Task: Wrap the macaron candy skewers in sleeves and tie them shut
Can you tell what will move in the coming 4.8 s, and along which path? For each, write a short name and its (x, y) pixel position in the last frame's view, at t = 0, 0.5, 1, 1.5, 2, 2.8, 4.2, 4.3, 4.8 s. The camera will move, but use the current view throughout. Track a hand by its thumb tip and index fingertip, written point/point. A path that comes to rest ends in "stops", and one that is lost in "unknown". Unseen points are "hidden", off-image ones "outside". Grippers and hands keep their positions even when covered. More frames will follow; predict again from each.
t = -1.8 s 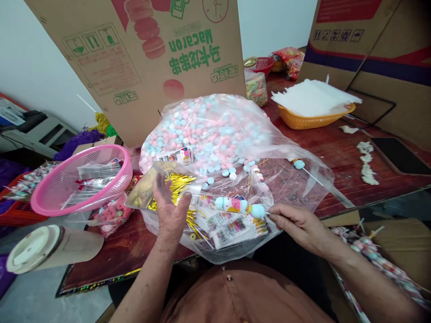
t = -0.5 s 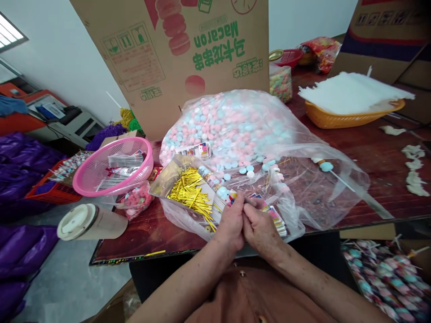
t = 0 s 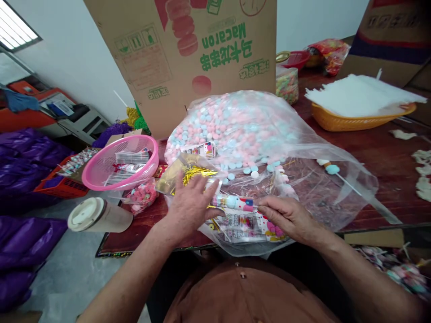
sleeved macaron candy skewer: (230, 203) (220, 205) (213, 244) (208, 264) (171, 244) (198, 245) (212, 252) (212, 251) (219, 201)
gold twist tie: hidden hidden hidden hidden hidden (194, 219) (210, 222) (212, 221) hidden
left hand: (223, 215)/(221, 191) (227, 203)/(229, 213) (229, 226)/(228, 239) (236, 243)/(227, 259) (181, 227)/(183, 225) (201, 223)/(204, 222) (208, 221)/(211, 220) (213, 222)/(214, 221) (212, 214)/(202, 200)
right hand: (260, 208)/(257, 216) (238, 203)/(237, 199) (220, 216)/(226, 226) (233, 237)/(227, 238) (197, 197)/(199, 206) (195, 222)/(209, 235) (215, 225)/(217, 233) (216, 226)/(218, 235) (227, 197)/(225, 205)

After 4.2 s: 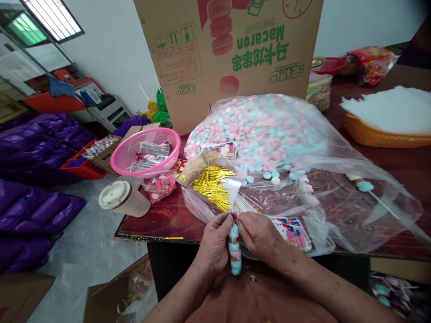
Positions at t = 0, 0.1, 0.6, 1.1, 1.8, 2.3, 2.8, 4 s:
sleeved macaron candy skewer: (234, 248) (234, 247) (250, 199) (231, 179) hidden hidden hidden hidden
printed clear candy sleeve: hidden hidden hidden hidden hidden (274, 214) (277, 208) (264, 199)
left hand: (234, 217)/(234, 217) (238, 219)/(237, 218) (240, 210)/(227, 195) (240, 204)/(245, 207) (283, 230)/(279, 214) (260, 206)/(263, 204) (272, 212)/(269, 217) (258, 198)/(261, 200)
right hand: (239, 222)/(239, 230) (240, 224)/(239, 233) (259, 196)/(255, 204) (239, 207)/(246, 217) unknown

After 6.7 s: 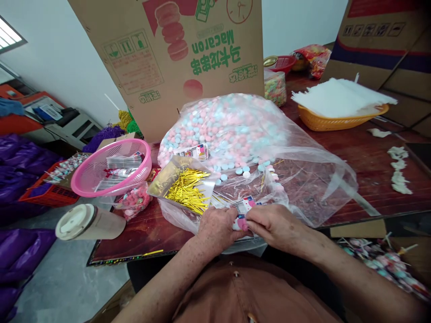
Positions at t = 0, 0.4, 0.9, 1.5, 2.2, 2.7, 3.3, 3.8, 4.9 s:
blue-ended macaron candy skewer: (236, 222) (235, 222) (207, 242) (194, 255) (161, 260) (139, 264) (139, 253) (168, 239) (193, 243)
printed clear candy sleeve: (240, 223) (237, 221) (217, 235) (209, 252) (183, 255) (166, 256) (172, 243) (189, 234) (207, 241)
gold twist tie: hidden hidden hidden hidden hidden hidden (183, 202) (194, 211) (211, 213)
left hand: (246, 230)/(232, 220) (247, 225)/(239, 213) (229, 221)/(231, 231) (224, 229)/(226, 238) (205, 247)/(208, 244) (166, 239)/(171, 239) (175, 219)/(180, 216) (195, 209)/(197, 208) (210, 211)/(206, 205)
right hand: (250, 221)/(255, 230) (240, 215)/(247, 226) (233, 205)/(237, 213) (218, 220)/(221, 229) (206, 241)/(216, 256) (193, 204)/(193, 208) (190, 207)/(183, 201) (202, 213)/(198, 217) (211, 214)/(215, 225)

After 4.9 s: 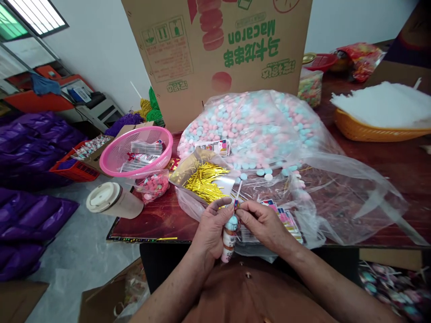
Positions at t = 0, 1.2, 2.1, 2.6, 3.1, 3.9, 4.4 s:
blue-ended macaron candy skewer: (230, 237) (240, 165) hidden hidden hidden hidden hidden
pink-ended macaron candy skewer: (300, 185) (300, 185) (300, 185) (300, 185) (299, 181) (326, 208) (310, 208)
printed clear candy sleeve: (230, 237) (240, 165) hidden hidden hidden hidden hidden
left hand: (236, 207)/(229, 201) (254, 195)/(251, 199) (269, 197)/(262, 203) (265, 200)/(266, 195) (269, 197)/(264, 207) (269, 198)/(270, 206) (263, 199)/(258, 211)
right hand: (236, 211)/(238, 222) (260, 202)/(261, 214) (298, 195)/(300, 175) (281, 196)/(278, 203) (316, 183)/(314, 199) (366, 230)/(357, 234) (359, 227)/(341, 223)

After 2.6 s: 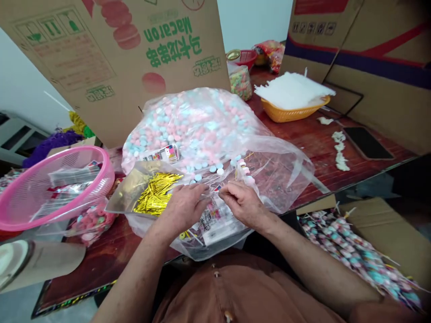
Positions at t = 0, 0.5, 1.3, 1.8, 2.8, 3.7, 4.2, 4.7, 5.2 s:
pink-ended macaron candy skewer: (245, 171) (246, 169) (267, 189) (255, 193) (247, 205) (224, 214) (227, 221) (211, 199) (202, 206)
printed clear candy sleeve: (214, 192) (214, 201) (214, 200) (213, 201) (227, 210) (217, 217) (221, 223) (204, 198) (191, 208)
left hand: (212, 201)/(213, 195) (214, 198)/(214, 208) (209, 201)/(216, 206) (205, 204)/(207, 215) (221, 211)/(221, 211) (210, 233)/(209, 227) (225, 245)/(216, 227) (179, 192)/(168, 191) (158, 184)/(179, 189)
right hand: (221, 194)/(221, 201) (252, 171)/(256, 185) (287, 202)/(284, 207) (282, 202)/(271, 202) (272, 208)/(264, 208) (249, 214)/(248, 220) (249, 224)/(248, 232) (227, 210)/(233, 219) (228, 219)/(219, 214)

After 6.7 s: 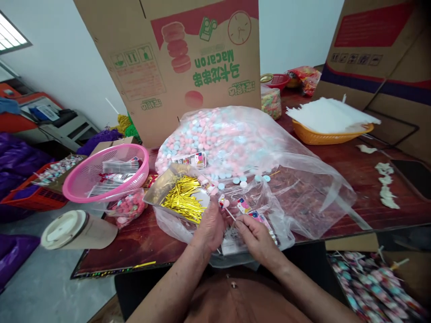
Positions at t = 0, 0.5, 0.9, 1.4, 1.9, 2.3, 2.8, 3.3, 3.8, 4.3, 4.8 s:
pink-ended macaron candy skewer: (214, 192) (206, 206) (202, 209) (208, 203) (216, 201) (216, 205) (213, 206) (212, 201) (209, 194) (215, 199) (220, 207)
printed clear candy sleeve: (214, 192) (206, 206) (203, 211) (209, 205) (216, 201) (217, 206) (215, 208) (215, 203) (209, 194) (218, 199) (221, 205)
left hand: (214, 192)/(227, 198) (181, 176)/(190, 184) (169, 179)/(190, 189) (213, 190)/(215, 198) (210, 201)/(200, 198) (219, 220)/(223, 217) (220, 220)/(222, 220) (197, 191)/(202, 193) (227, 198)/(237, 206) (216, 222)/(215, 206) (224, 197)/(224, 210)
right hand: (234, 223)/(236, 233) (235, 237)/(241, 248) (232, 246)/(233, 258) (230, 237)/(229, 247) (247, 231)/(243, 240) (246, 238)/(239, 244) (242, 237)/(237, 242) (234, 221)/(234, 230) (229, 219)/(225, 225) (239, 210)/(238, 218) (231, 202)/(226, 193)

